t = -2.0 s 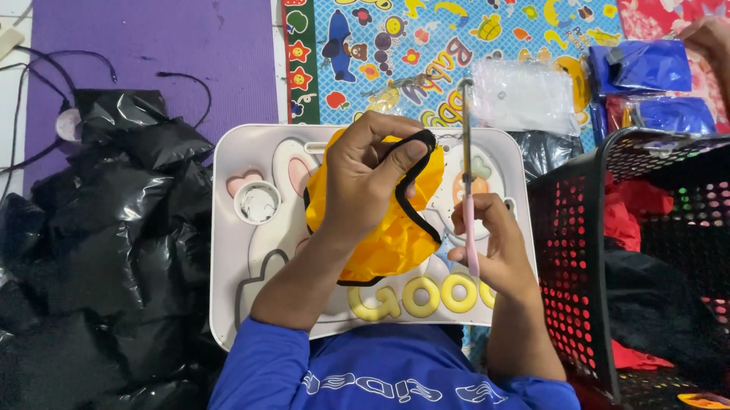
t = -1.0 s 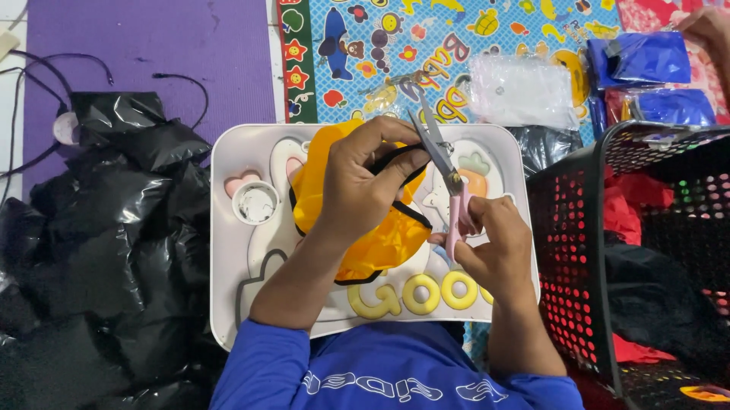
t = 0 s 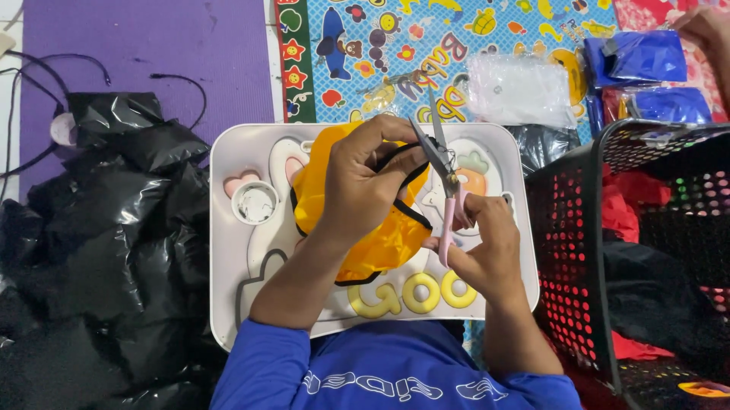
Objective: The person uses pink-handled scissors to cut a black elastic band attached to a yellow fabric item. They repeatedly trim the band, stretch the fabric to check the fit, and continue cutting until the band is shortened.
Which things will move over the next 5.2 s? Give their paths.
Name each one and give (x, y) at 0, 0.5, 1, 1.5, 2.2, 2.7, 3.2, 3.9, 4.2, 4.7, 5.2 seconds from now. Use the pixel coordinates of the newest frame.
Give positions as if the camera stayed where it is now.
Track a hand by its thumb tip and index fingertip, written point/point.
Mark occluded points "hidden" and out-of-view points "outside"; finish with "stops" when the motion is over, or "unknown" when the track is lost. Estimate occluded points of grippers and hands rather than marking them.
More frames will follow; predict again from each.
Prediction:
pink-handled scissors: (451, 183) (461, 182) (451, 188) (521, 176) (449, 187) (481, 182) (456, 193) (481, 183) (525, 168) (523, 114) (543, 102)
left hand: (424, 152)/(424, 147) (419, 150)/(419, 145) (421, 149)/(421, 145) (407, 140)/(406, 136) (418, 157)/(421, 151) (415, 155)/(419, 150) (419, 153)/(419, 154) (412, 141)/(412, 135) (419, 148)/(425, 133) (419, 150)/(421, 144) (426, 169)/(413, 147)
right hand: (423, 241)/(456, 210) (431, 232)/(455, 215) (425, 256)/(451, 210) (507, 229)/(491, 209) (422, 238)/(453, 215) (439, 244)/(471, 210) (434, 238)/(464, 219) (439, 246)/(462, 214) (455, 208)/(487, 188) (458, 148)/(486, 137) (469, 136)/(493, 123)

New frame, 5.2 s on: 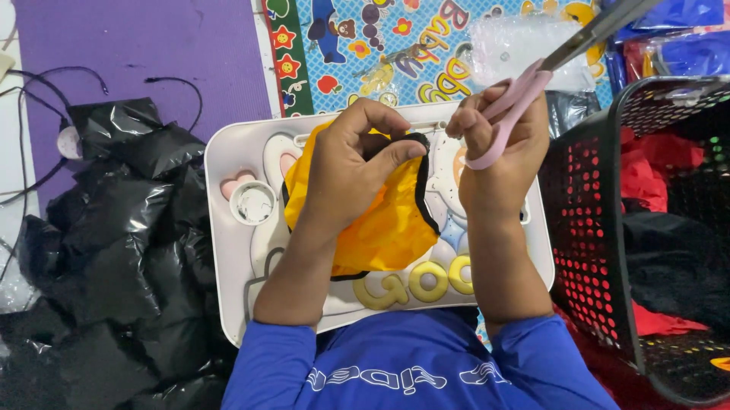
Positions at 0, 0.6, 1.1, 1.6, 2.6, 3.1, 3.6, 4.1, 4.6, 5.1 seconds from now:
pink-handled scissors: (547, 66) (551, 89) (438, 171) (438, 174) (480, 193) (466, 193) hidden hidden hidden (468, 221)
yellow fabric item with black elastic band: (381, 211) (379, 207) (378, 207) (376, 208) (377, 205) (379, 206) (396, 199) (388, 188) (384, 188) (391, 183)
left hand: (419, 152)/(402, 129) (411, 138)/(398, 125) (407, 127)/(397, 118) (405, 127)/(393, 118) (406, 148)/(402, 131) (415, 153)/(398, 145) (384, 138)/(389, 148) (367, 133)/(368, 146) (381, 141)/(378, 136) (332, 136)/(332, 130)
right hand: (463, 112)/(492, 94) (482, 144)/(516, 112) (420, 235)/(441, 200) (423, 228)/(441, 200) (494, 226)/(497, 218) (461, 200)/(478, 184) (434, 131)/(429, 127) (438, 119)/(424, 112) (397, 146)/(399, 131) (452, 119)/(451, 114)

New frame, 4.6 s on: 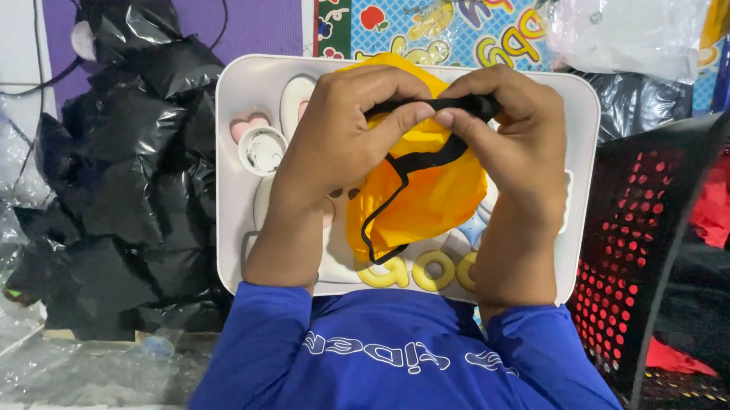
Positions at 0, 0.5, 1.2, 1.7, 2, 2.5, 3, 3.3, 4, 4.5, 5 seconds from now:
yellow fabric item with black elastic band: (416, 169) (426, 162) (425, 170) (426, 183) (435, 169) (437, 163) (435, 168) (433, 170) (433, 178) (432, 178) (437, 174)
left hand: (424, 113)/(423, 105) (367, 94)/(369, 86) (353, 98)/(354, 109) (417, 133)/(430, 123) (391, 113)/(385, 105) (356, 99)/(349, 104) (363, 99)/(369, 114) (364, 99)/(392, 97) (416, 114)/(412, 127) (406, 109)/(416, 129) (431, 112)/(434, 116)
right hand: (443, 118)/(450, 100) (521, 95)/(520, 88) (516, 98)/(516, 90) (442, 133)/(455, 106) (490, 96)/(500, 111) (521, 92)/(539, 126) (531, 100)/(526, 101) (535, 98)/(520, 101) (470, 117)/(472, 118) (481, 102)/(466, 114) (460, 113)/(459, 113)

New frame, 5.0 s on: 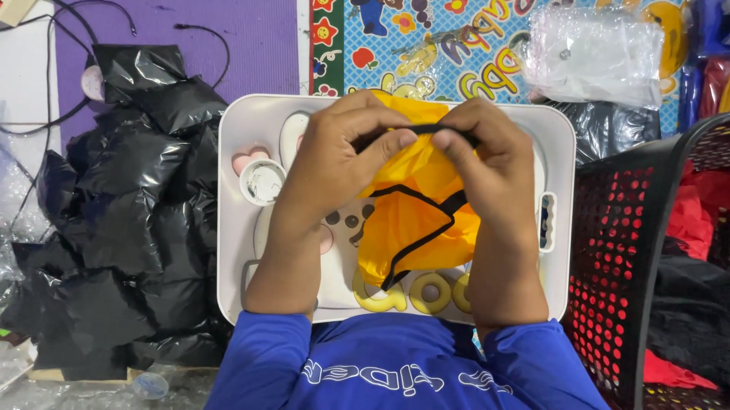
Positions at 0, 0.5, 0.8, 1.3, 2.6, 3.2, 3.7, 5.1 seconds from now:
yellow fabric item with black elastic band: (417, 189) (428, 184) (423, 186) (404, 194) (414, 195) (417, 210) (416, 202) (420, 191)
left hand: (408, 133)/(411, 136) (359, 120)/(358, 135) (331, 116)/(343, 130) (338, 111)/(346, 121) (333, 136)/(343, 137) (397, 164)/(404, 163) (360, 133)/(371, 154) (361, 123)/(356, 107)
right hand: (436, 133)/(436, 134) (525, 107)/(513, 118) (522, 110)/(509, 122) (473, 123)/(469, 133) (492, 124)/(482, 128) (430, 155)/(430, 120) (471, 130)/(467, 136) (510, 135)/(511, 129)

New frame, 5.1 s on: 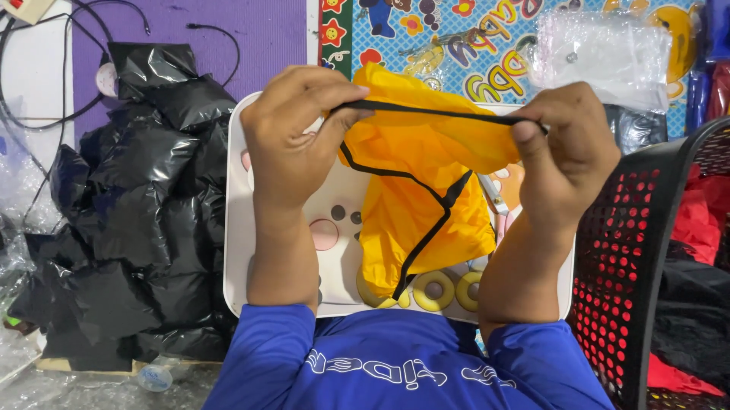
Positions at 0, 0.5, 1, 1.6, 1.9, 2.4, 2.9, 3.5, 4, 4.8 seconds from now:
yellow fabric item with black elastic band: (424, 180) (424, 188) (417, 202) (419, 196) (419, 191) (417, 188) (409, 187) (415, 188) (422, 185) (419, 165)
left hand: (367, 110)/(362, 92) (358, 113)/(370, 125) (389, 165)/(392, 151) (385, 130)/(390, 120) (362, 125)/(372, 130) (352, 117)/(358, 134) (350, 109)/(354, 139) (363, 144)/(349, 132) (401, 136)/(415, 128) (389, 108)/(396, 96)
right hand: (516, 124)/(519, 119) (569, 113)/(553, 113) (487, 141)/(489, 109) (491, 135)/(496, 123) (507, 132)/(516, 109) (523, 126)/(539, 101) (510, 115)/(517, 89) (506, 126)/(513, 98) (523, 119)/(506, 100) (510, 111)/(513, 109)

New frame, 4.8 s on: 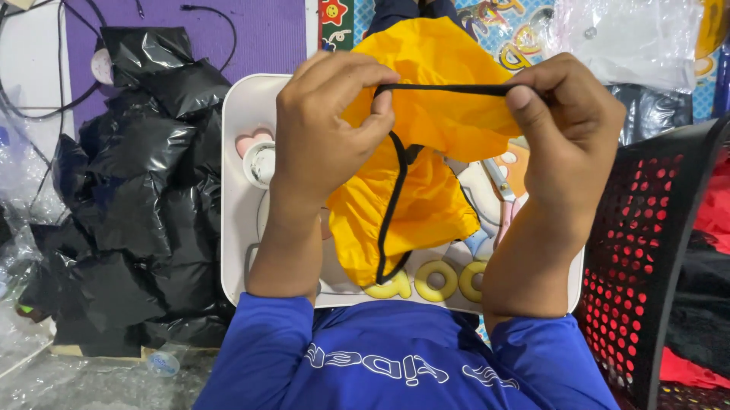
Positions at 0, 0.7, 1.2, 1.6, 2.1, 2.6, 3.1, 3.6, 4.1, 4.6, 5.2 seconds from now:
yellow fabric item with black elastic band: (416, 154) (409, 154) (412, 156) (407, 157) (412, 167) (427, 127) (430, 146) (439, 154) (430, 155) (411, 170) (433, 147)
left hand: (383, 93)/(390, 80) (374, 116)/(373, 104) (377, 113)/(389, 104) (394, 122)/(407, 106) (392, 124)/(408, 103) (374, 109)/(373, 106) (387, 119)/(386, 108) (363, 150)/(377, 97) (384, 149)/(386, 107) (412, 157)/(418, 118) (427, 131)/(441, 110)
right hand: (514, 93)/(517, 91) (567, 84)/(559, 89) (573, 76)/(568, 81) (521, 78)/(522, 82) (471, 108)/(483, 115) (548, 88)/(557, 127) (556, 103)/(551, 107) (605, 93)/(589, 93) (559, 96)/(551, 101) (437, 149)/(444, 126) (472, 126)/(468, 120)

